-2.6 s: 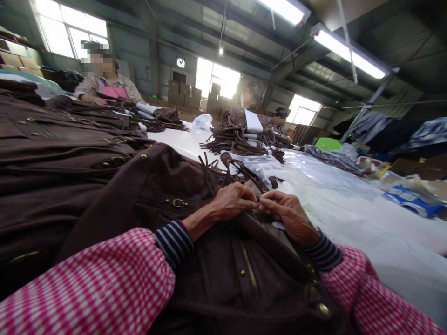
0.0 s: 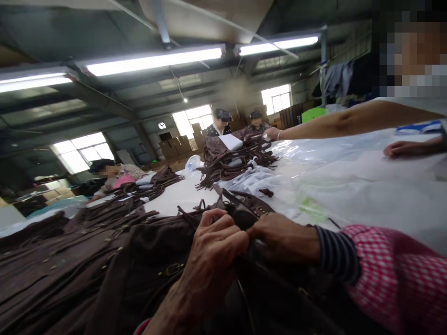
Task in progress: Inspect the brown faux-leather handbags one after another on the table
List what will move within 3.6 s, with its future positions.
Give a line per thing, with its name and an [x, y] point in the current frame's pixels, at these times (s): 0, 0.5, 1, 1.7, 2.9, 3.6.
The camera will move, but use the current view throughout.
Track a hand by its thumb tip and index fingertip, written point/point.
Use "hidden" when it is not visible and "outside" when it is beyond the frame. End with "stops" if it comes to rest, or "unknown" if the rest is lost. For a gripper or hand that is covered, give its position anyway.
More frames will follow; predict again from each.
brown faux-leather handbag: [234, 298] [204, 299] [228, 281] [239, 285] [234, 261] [235, 273]
left hand: [236, 246]/[238, 266] [222, 237]/[228, 248] [257, 242]/[255, 213] [259, 234]/[259, 225] [222, 176]/[233, 188] unknown

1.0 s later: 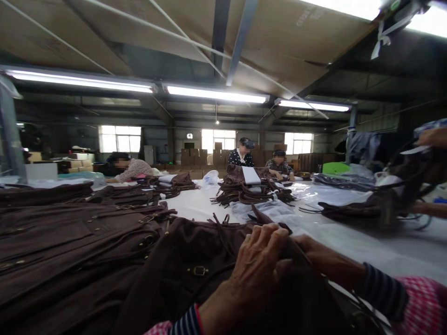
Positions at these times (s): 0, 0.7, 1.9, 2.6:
brown faux-leather handbag: [251, 296] [257, 308] [249, 283] [250, 295]
left hand: [288, 266]/[290, 239] [285, 262]/[283, 254] [253, 197]/[259, 211] unknown
right hand: [287, 249]/[285, 253] [283, 246]/[281, 241] [257, 211]/[253, 203] [265, 219]/[262, 222]

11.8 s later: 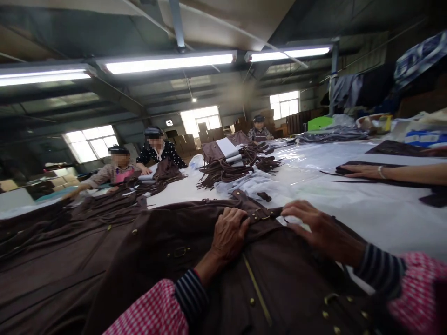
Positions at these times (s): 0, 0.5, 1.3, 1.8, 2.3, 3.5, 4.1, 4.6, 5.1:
brown faux-leather handbag: [234, 277] [236, 280] [230, 319] [228, 288] [231, 264] [230, 262] [230, 268] stops
left hand: [250, 221]/[249, 221] [250, 221]/[250, 221] [188, 157]/[195, 172] [245, 177]/[241, 187] [256, 199]/[247, 200] [231, 186]/[232, 187] [225, 180]/[228, 187] [223, 186]/[226, 194] [243, 189]/[237, 199]
right hand: [290, 227]/[281, 222] [312, 205]/[312, 209] [287, 238]/[265, 203] [276, 267]/[271, 267] [259, 249]/[252, 247] [244, 194]/[240, 193] [236, 186]/[232, 183] [254, 194]/[251, 200] [252, 200]/[249, 202]

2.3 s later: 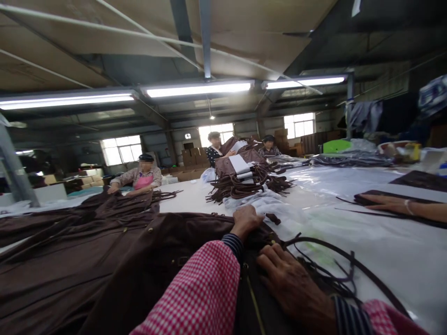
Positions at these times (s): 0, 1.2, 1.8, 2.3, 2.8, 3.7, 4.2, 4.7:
brown faux-leather handbag: [234, 284] [233, 281] [233, 288] [231, 289] [231, 286] [238, 290] [240, 293] [249, 315]
left hand: [264, 217]/[255, 218] [240, 202]/[241, 202] [234, 195]/[237, 202] [232, 201]/[235, 209] [251, 206]/[245, 216] [248, 208]/[241, 217] [247, 209]/[243, 216] [295, 287]/[311, 290]
right hand: [265, 272]/[257, 268] [252, 211]/[248, 209] [245, 202]/[241, 199] [262, 212]/[259, 218] [260, 218]/[257, 220] [301, 259]/[299, 268] outside [313, 304]/[322, 311]

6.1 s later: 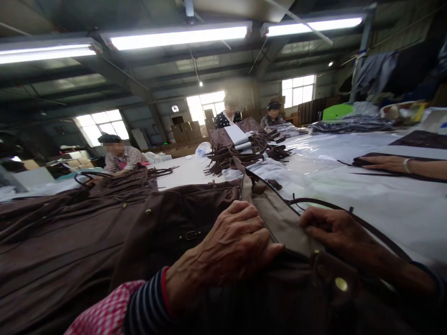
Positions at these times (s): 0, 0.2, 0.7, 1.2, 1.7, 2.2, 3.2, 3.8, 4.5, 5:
brown faux-leather handbag: [241, 284] [237, 286] [236, 281] [241, 269] [232, 280] [229, 285] [236, 278] [247, 243] [241, 257] [239, 271]
left hand: [278, 251]/[258, 253] [266, 255]/[257, 264] [267, 253]/[256, 258] [267, 220]/[260, 223] [251, 235]/[248, 233] [253, 231]/[246, 235] [270, 256]/[266, 243] [266, 242]/[265, 236] [271, 248]/[266, 248] [275, 252]/[265, 251]
right hand: [302, 230]/[303, 234] [301, 234]/[299, 236] [259, 217]/[255, 218] unknown

